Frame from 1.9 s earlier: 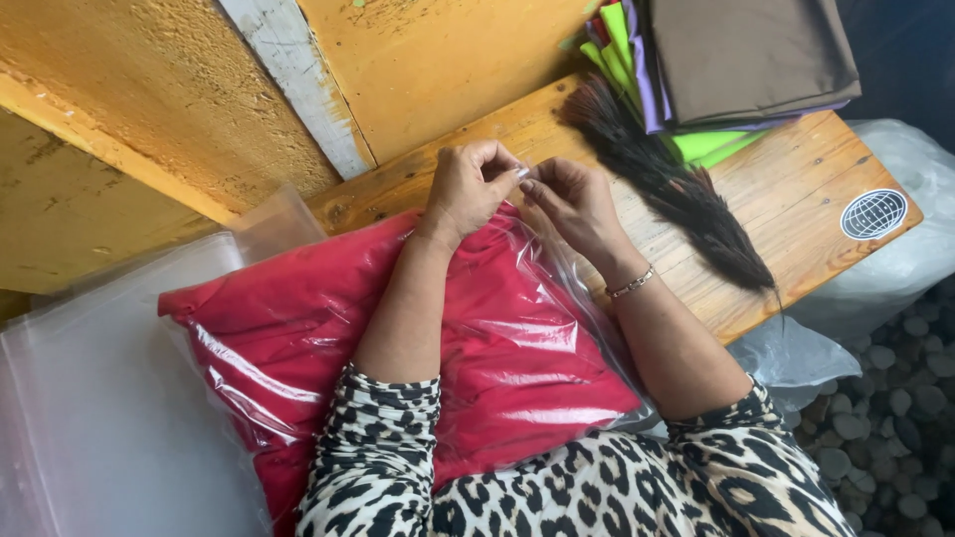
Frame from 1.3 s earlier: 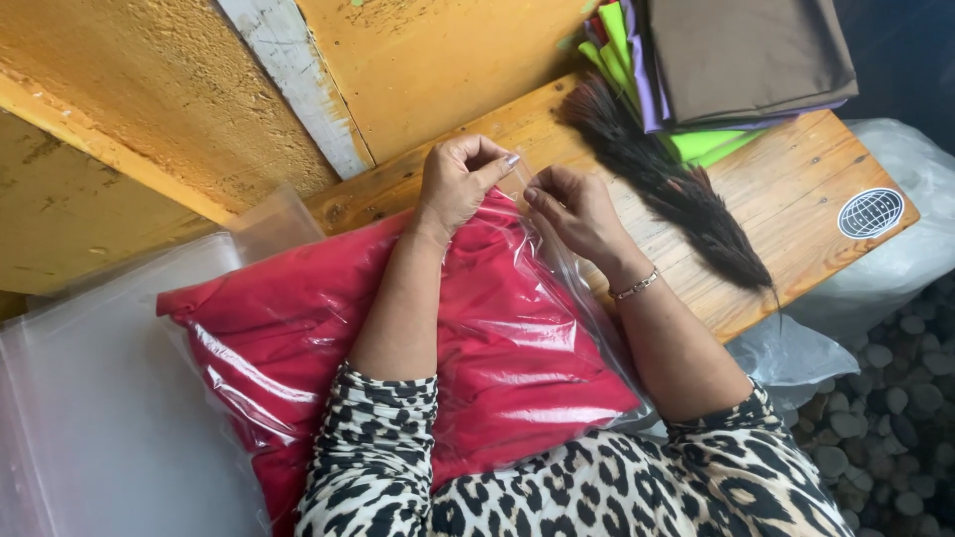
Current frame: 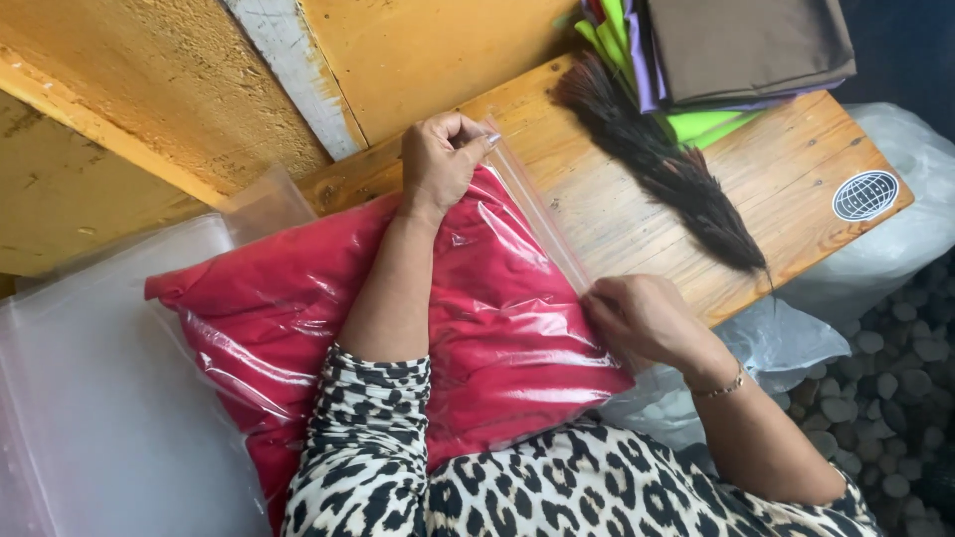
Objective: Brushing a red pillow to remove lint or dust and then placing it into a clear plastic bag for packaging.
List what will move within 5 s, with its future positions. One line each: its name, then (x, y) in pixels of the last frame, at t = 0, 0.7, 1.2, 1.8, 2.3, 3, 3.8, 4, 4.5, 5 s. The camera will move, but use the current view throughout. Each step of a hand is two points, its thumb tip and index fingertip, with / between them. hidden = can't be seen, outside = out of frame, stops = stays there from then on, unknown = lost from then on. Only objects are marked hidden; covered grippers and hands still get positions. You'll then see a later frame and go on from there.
left hand: (495, 139)/(494, 136) (507, 161)/(489, 94) (538, 240)/(531, 201) (537, 245)/(533, 197) (538, 244)/(533, 196) (533, 232)/(521, 178) (522, 229)/(509, 168) (521, 229)/(508, 167) (518, 228)/(508, 168) (517, 229)/(513, 176)
right hand: (583, 310)/(600, 317) (613, 338)/(622, 351) (614, 343)/(621, 346) (628, 353)/(637, 361) (574, 273)/(585, 271) (564, 215)/(548, 214) (515, 185)/(524, 195) (532, 192)/(532, 179) (518, 188)/(524, 197) (525, 212)/(540, 209)

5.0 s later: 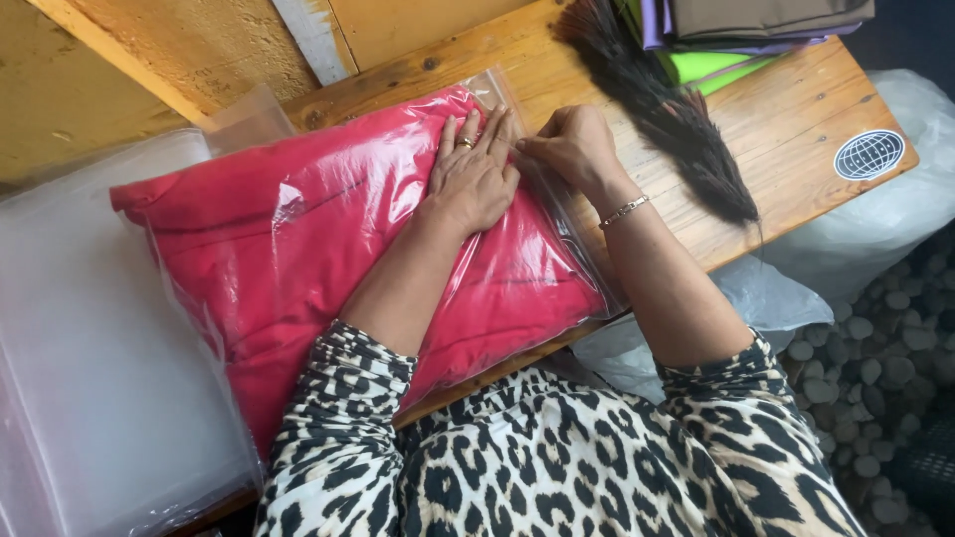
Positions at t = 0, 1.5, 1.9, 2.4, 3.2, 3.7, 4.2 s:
left hand: (510, 168)/(509, 113) (510, 156)/(499, 92) (505, 140)/(497, 99) (519, 146)/(501, 101) (521, 155)/(518, 127) (563, 174)/(539, 130) (561, 196)/(543, 135)
right hand: (519, 150)/(534, 149) (504, 103)/(518, 123) (514, 146)/(520, 151) (558, 204)/(575, 203) (631, 299)/(627, 290) (619, 337)/(635, 315) (619, 341)/(617, 325)

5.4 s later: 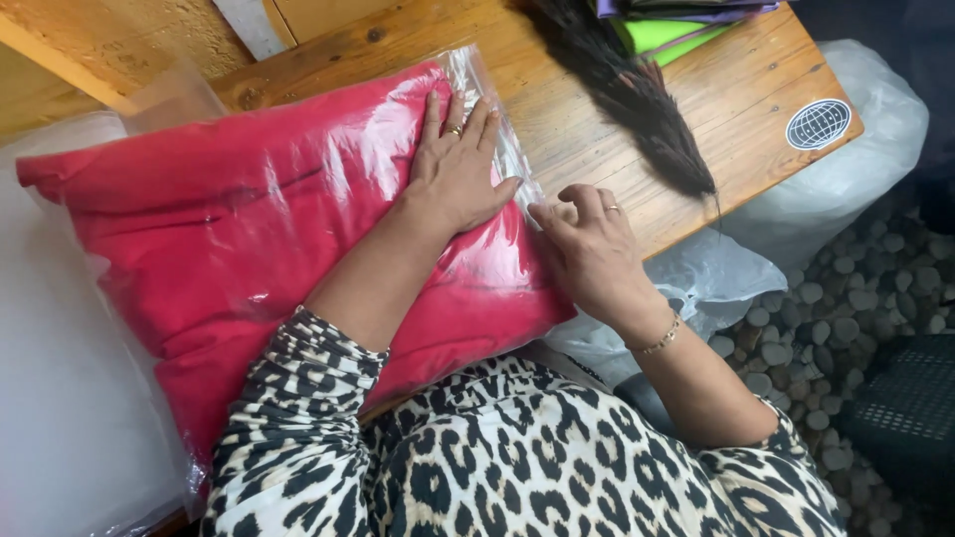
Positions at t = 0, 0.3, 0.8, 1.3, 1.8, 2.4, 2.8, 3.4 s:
left hand: (523, 176)/(497, 108) (521, 176)/(497, 107) (528, 178)/(497, 106) (531, 179)/(497, 105) (530, 172)/(497, 105) (529, 171)/(496, 104) (527, 170)/(497, 102) (518, 156)/(496, 102)
right hand: (540, 233)/(535, 207) (533, 224)/(524, 194) (540, 247)/(535, 217) (579, 327)/(570, 291) (586, 299)/(593, 318) (580, 303)/(584, 313) (589, 310)/(608, 331) (556, 246)/(557, 265)

